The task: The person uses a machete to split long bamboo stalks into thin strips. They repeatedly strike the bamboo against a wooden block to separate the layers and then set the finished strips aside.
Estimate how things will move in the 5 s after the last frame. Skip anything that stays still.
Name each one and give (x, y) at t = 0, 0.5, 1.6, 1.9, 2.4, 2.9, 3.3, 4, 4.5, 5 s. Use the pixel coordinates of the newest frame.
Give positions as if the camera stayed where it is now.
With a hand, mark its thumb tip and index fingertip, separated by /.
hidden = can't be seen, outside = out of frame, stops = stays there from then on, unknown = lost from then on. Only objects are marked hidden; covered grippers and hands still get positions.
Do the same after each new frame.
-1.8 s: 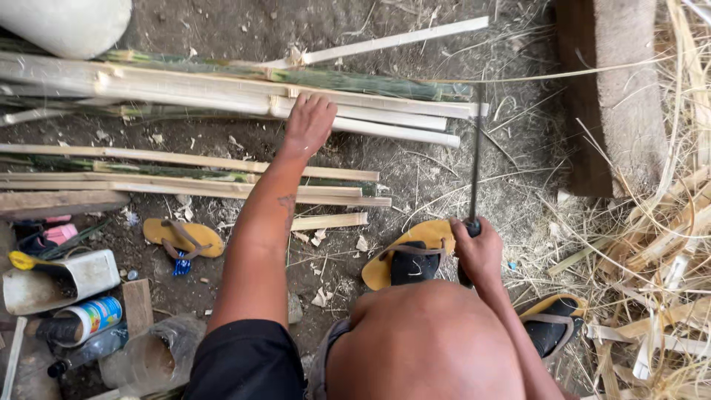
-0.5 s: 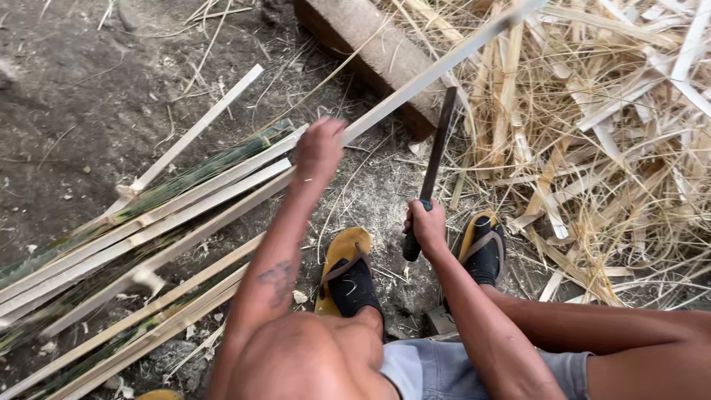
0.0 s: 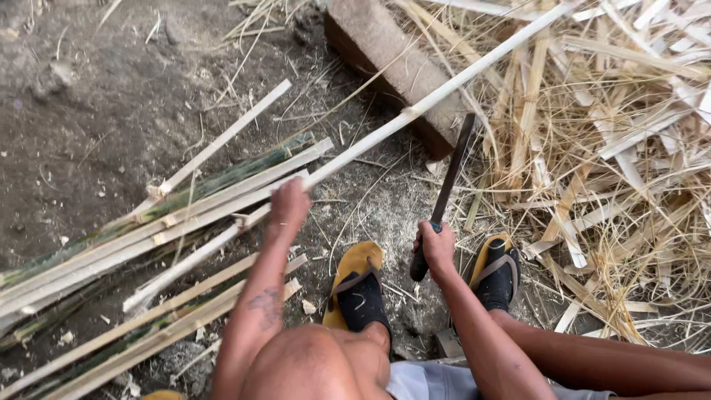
machete with dark handle: (446, 194) (454, 198) (430, 158) (436, 154) (383, 196) (481, 145) (457, 147) (378, 191) (368, 204) (411, 155)
long bamboo strip: (361, 147) (342, 160) (405, 161) (406, 163) (400, 172) (378, 172) (361, 178) (366, 163) (405, 140) (377, 153)
left hand: (307, 186)/(306, 180) (333, 198)/(303, 164) (337, 218)/(333, 223) (338, 217)/(334, 221) (337, 223)/(332, 227) (311, 228)/(303, 235) (316, 223)/(307, 218) (273, 235)/(263, 241) (299, 219)/(295, 221) (263, 237)/(253, 245)
right hand: (420, 222)/(421, 230) (429, 224)/(432, 231) (449, 218)/(454, 213) (455, 210)/(459, 207) (440, 219)/(445, 225) (480, 192)/(489, 190) (459, 199)/(481, 200) (419, 220)/(436, 220) (412, 222)/(426, 217) (442, 200)/(450, 198)

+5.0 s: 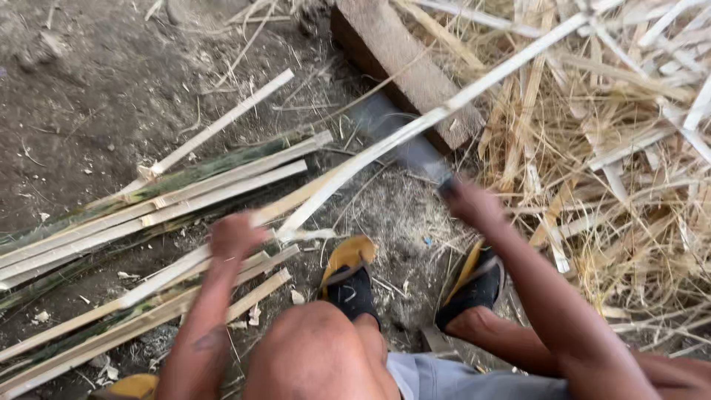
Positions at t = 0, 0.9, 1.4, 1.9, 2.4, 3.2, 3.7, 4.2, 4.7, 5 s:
machete with dark handle: (417, 152) (442, 145) (414, 154) (485, 130) (442, 126) (486, 126) (443, 139) (461, 142) (456, 138) (369, 194)
long bamboo strip: (383, 148) (396, 150) (376, 164) (375, 157) (344, 161) (352, 168) (312, 189) (300, 207) (280, 206) (294, 219)
left hand: (265, 220)/(253, 228) (310, 204)/(298, 205) (277, 220)/(269, 224) (298, 215)/(288, 195) (276, 200)/(282, 194) (325, 202)/(315, 193) (292, 213)/(282, 209) (290, 219)/(278, 216) (263, 215)/(261, 208) (306, 205)/(301, 212)
right hand: (444, 197)/(450, 197) (441, 189)/(454, 197) (422, 202)/(438, 207) (488, 160)/(505, 169) (457, 181)/(465, 187) (471, 178)/(488, 188) (446, 192)/(461, 197) (469, 180)/(489, 180) (459, 185)/(478, 187) (412, 219)/(425, 210)

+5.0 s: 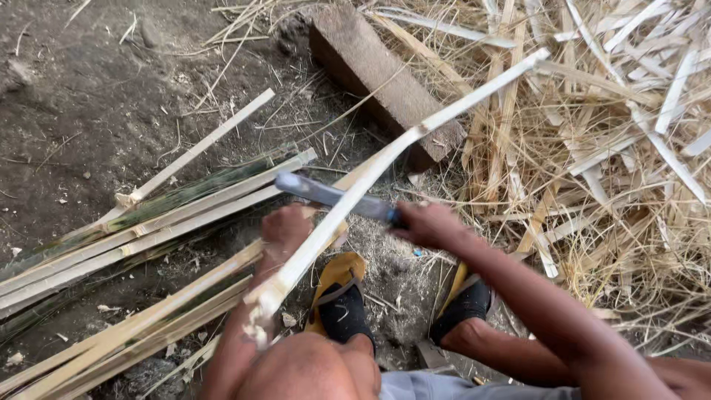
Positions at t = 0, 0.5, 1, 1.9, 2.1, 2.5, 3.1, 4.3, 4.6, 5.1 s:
machete with dark handle: (355, 203) (388, 181) (389, 192) (427, 189) (426, 181) (452, 194) (513, 176) (566, 208) (527, 205) (449, 209)
long bamboo strip: (278, 236) (270, 234) (262, 233) (334, 201) (334, 201) (334, 201) (334, 201) (334, 201) (334, 201) (329, 180)
thin peeled bamboo layer: hidden hidden hidden (434, 168) (439, 184) (409, 130) (428, 155) hidden (604, 123) (604, 123)
left hand: (292, 218)/(288, 225) (316, 202)/(308, 206) (296, 205)/(291, 210) (407, 201)/(381, 223) (462, 226)/(426, 248) (426, 176)/(425, 184) (427, 181)/(422, 190) unknown
right hand: (400, 226)/(413, 216) (409, 210)/(425, 208) (430, 220)/(440, 203) (414, 227)/(427, 221) (423, 215)/(420, 216) (441, 231)/(439, 230) (492, 241)/(481, 237) (530, 235)/(507, 235) (502, 234)/(485, 239) (440, 230)/(433, 241)

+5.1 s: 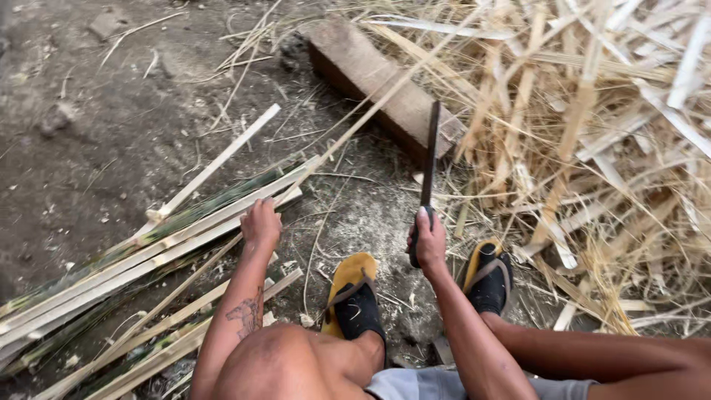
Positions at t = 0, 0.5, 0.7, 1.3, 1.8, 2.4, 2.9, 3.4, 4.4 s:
machete with dark handle: (427, 187) (416, 179) (415, 176) (426, 135) (352, 200) (370, 167) (376, 163) (362, 181) (429, 127)
long bamboo strip: (309, 171) (354, 143) (387, 106) (371, 129) (369, 137) (360, 134) (353, 146) (376, 128) (398, 114)
left hand: (277, 208)/(272, 195) (341, 136)/(331, 121) (313, 197)/(293, 171) (324, 196)/(316, 207) (313, 204)/(312, 212) (302, 210)/(305, 219) (301, 213)/(299, 221) (319, 200)/(318, 204) (305, 206)/(299, 195)
right hand: (420, 207)/(416, 219) (414, 199)/(404, 212) (410, 204)/(402, 213) (425, 179)/(441, 184) (389, 212)/(407, 202) (398, 198)/(412, 196) (404, 195)/(420, 187) (396, 205)/(408, 198) (442, 169)/(463, 167)

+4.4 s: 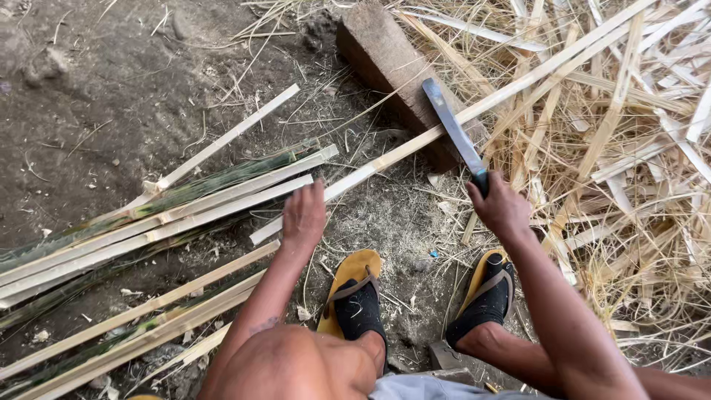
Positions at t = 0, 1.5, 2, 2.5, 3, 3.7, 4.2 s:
machete with dark handle: (460, 139) (472, 109) (541, 90) (401, 167) (382, 200) (398, 171) (378, 178)
long bamboo strip: (444, 128) (383, 144) (371, 168) (387, 164) (382, 167) (371, 169) (367, 165)
left hand: (316, 204)/(311, 190) (280, 232)/(266, 250) (278, 240)/(264, 255) (331, 208)/(322, 220) (326, 206)/(324, 215) (310, 221)/(304, 228) (306, 205)/(299, 218)
right hand: (467, 186)/(487, 186) (474, 161)/(488, 163) (536, 133)/(552, 140) (419, 217)/(431, 214) (415, 230)/(423, 222) (426, 216)/(438, 215) (393, 230)/(410, 215)

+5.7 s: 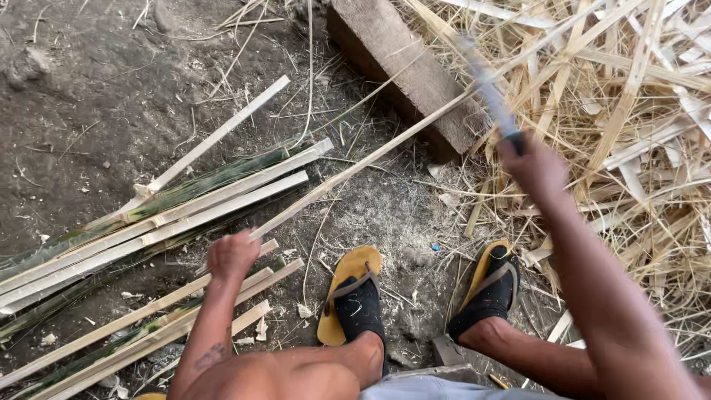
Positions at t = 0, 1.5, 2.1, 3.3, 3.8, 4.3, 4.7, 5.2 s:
machete with dark handle: (494, 102) (439, 119) (378, 175) (521, 135) (398, 180) (465, 122) (468, 105) (419, 151)
long bamboo strip: (372, 158) (377, 153) (386, 158) (377, 161) (387, 163) (374, 177) (369, 163) (380, 164)
left hand: (258, 234)/(254, 239) (299, 224)/(295, 224) (360, 188)/(354, 196) (361, 174)/(351, 185) (365, 174)/(359, 183) (329, 202)/(323, 214) (300, 219)/(290, 228) (356, 187)/(345, 194)
right hand: (487, 147)/(500, 149) (457, 169)/(474, 159) (424, 205)/(430, 193) (554, 172)/(573, 161) (444, 201)/(454, 189) (484, 163)/(493, 152) (507, 155)/(504, 150) (448, 202)/(457, 196)

